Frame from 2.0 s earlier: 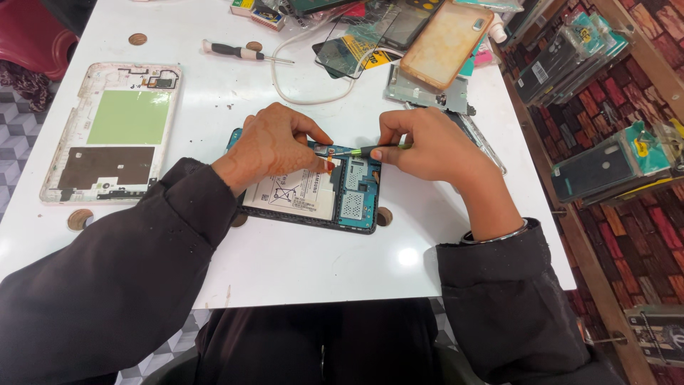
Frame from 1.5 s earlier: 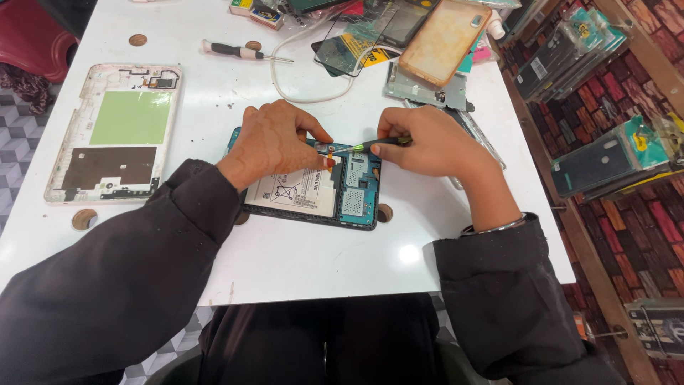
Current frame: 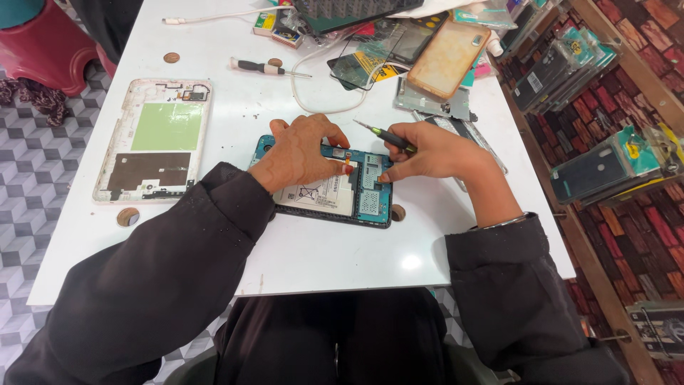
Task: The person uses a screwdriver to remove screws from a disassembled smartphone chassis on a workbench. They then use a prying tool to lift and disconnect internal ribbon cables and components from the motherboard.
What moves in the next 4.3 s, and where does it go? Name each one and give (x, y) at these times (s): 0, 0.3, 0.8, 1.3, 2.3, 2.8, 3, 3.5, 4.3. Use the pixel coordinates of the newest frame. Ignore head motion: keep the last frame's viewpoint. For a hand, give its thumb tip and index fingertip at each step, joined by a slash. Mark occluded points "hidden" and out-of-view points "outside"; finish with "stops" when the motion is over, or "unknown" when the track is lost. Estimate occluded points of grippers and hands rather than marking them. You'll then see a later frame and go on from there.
green and black screwdriver: (387, 136) (390, 133) (390, 127) (399, 108) (397, 114) stops
opened tablet with blue circuit board and white battery: (323, 182) (324, 180) (335, 175) (357, 173) stops
left hand: (352, 175)/(346, 153) (314, 222)/(331, 147) (327, 219)/(347, 136) (345, 173)/(345, 111) (265, 112)/(265, 109) (225, 111)/(234, 104) (232, 117)/(235, 111) (235, 114)/(240, 112) (257, 112)/(260, 115)
right hand: (387, 182)/(401, 159) (385, 180)/(403, 156) (382, 138)/(398, 136) (394, 116)/(402, 102) (389, 120)/(397, 107) stops

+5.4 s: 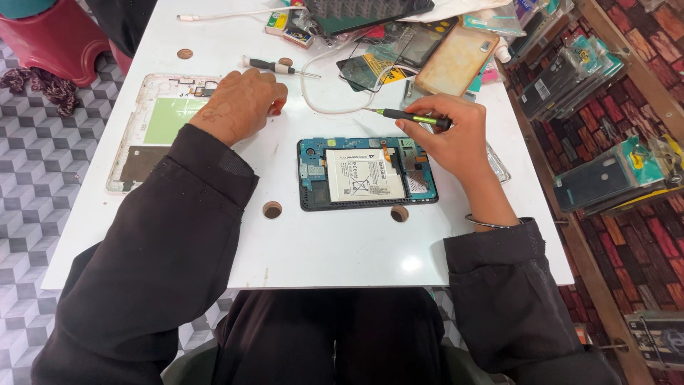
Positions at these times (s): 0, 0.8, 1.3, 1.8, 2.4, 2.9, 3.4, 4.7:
green and black screwdriver: (410, 117) (361, 109) (319, 99) (337, 96) (337, 103) (336, 100) (328, 131) (308, 166)
left hand: (269, 108)/(272, 108) (300, 71)/(296, 73) (307, 102)/(312, 89) (313, 89)/(316, 89) (311, 103)/(311, 101) (300, 137)/(296, 126) (301, 150)/(289, 137) (292, 145)/(291, 136)
right hand: (402, 122)/(411, 111) (368, 115)/(362, 104) (304, 98)/(309, 86) (317, 94)/(320, 79) (324, 103)/(322, 87) (322, 100)/(324, 96) (315, 140)/(309, 130) (311, 169)/(310, 165)

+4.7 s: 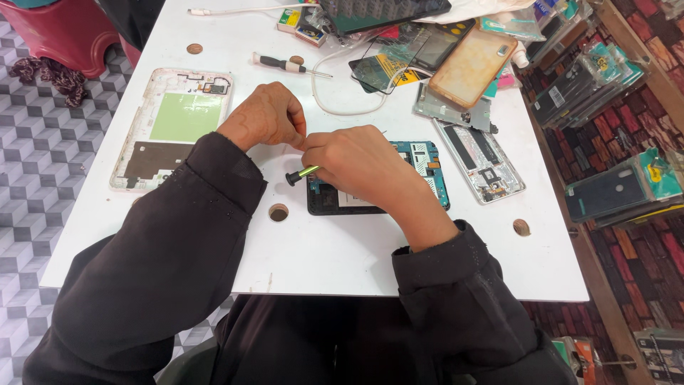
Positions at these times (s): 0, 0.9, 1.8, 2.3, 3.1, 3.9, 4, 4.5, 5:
green and black screwdriver: (313, 169) (322, 95) (316, 117) (313, 117) (312, 127) (316, 127) (315, 130) (317, 129) (308, 126)
left hand: (298, 146)/(297, 137) (303, 161)/(289, 144) (303, 163)/(291, 145) (302, 164)/(290, 146) (299, 155)/(289, 140) (302, 159)/(299, 144) (297, 156)/(301, 143) (288, 155)/(311, 135) (302, 133)/(310, 103)
right hand: (316, 172)/(315, 168) (319, 107)/(320, 63) (301, 131)/(325, 69) (301, 134)/(321, 70) (307, 139)/(322, 101) (305, 144)/(330, 91) (298, 152)/(328, 93) (296, 155)/(327, 91) (308, 146)/(314, 88)

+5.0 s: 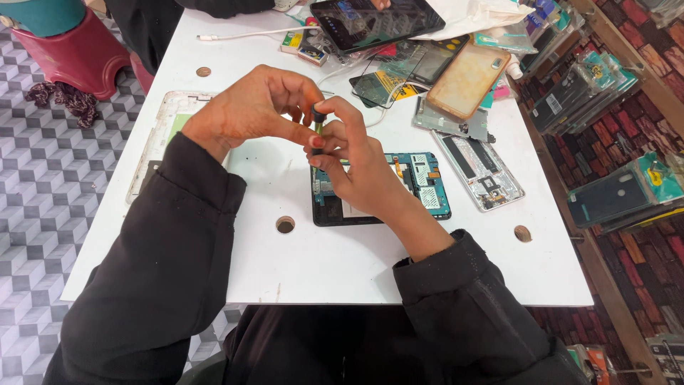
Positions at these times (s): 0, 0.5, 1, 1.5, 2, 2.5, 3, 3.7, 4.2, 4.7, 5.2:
left hand: (312, 147)/(319, 118) (320, 131)/(326, 118) (319, 128)/(326, 116) (320, 127)/(325, 120) (323, 121)/(337, 123) (324, 105)/(339, 120) (322, 107)/(341, 118) (319, 112)/(341, 123) (320, 113)/(340, 125) unknown
right hand: (317, 159)/(323, 105) (304, 168)/(321, 104) (317, 160)/(323, 105) (305, 166)/(323, 104) (331, 142)/(351, 84) (397, 82)/(386, 35) (388, 82)/(371, 38) (395, 77)/(375, 32) (414, 69)/(415, 21) (391, 73)/(385, 29) (389, 73)/(388, 31)

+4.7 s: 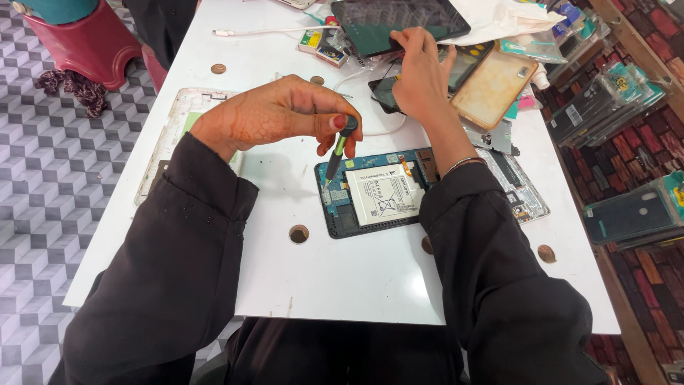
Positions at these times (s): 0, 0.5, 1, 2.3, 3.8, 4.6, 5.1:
green and black screwdriver: (338, 153) (338, 154) (337, 154) (337, 154) (336, 157) (335, 140) (331, 138)
right hand: (407, 80)/(404, 35) (405, 80)/(406, 37) (404, 80)/(402, 37) (405, 80)/(400, 35) (408, 204)/(381, 145) (350, 169)/(357, 112) (328, 156)/(337, 101)

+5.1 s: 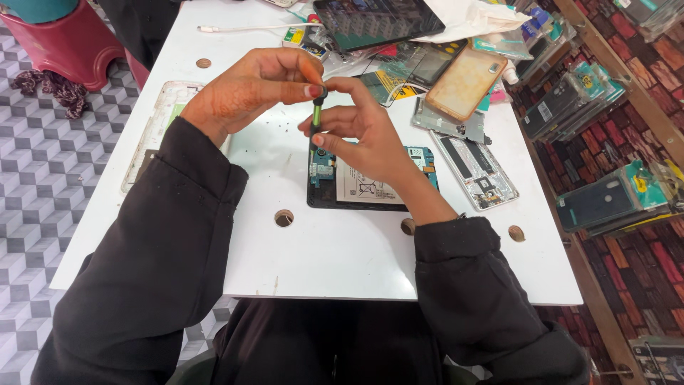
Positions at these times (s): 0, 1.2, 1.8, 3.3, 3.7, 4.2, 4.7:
green and black screwdriver: (316, 121) (316, 120) (321, 117) (313, 124) (315, 122) (320, 116) (362, 96)
left hand: (314, 95)/(318, 88) (260, 123)/(263, 118) (275, 110)/(276, 103) (278, 132)/(283, 129) (308, 121)/(313, 116) (309, 135)/(324, 130) (317, 113)/(322, 111)
right hand: (314, 138)/(322, 86) (317, 126)/(323, 87) (310, 125)/(332, 84) (305, 134)/(315, 94) (308, 126)/(324, 90) (321, 120)/(336, 75) (333, 109)/(340, 82)

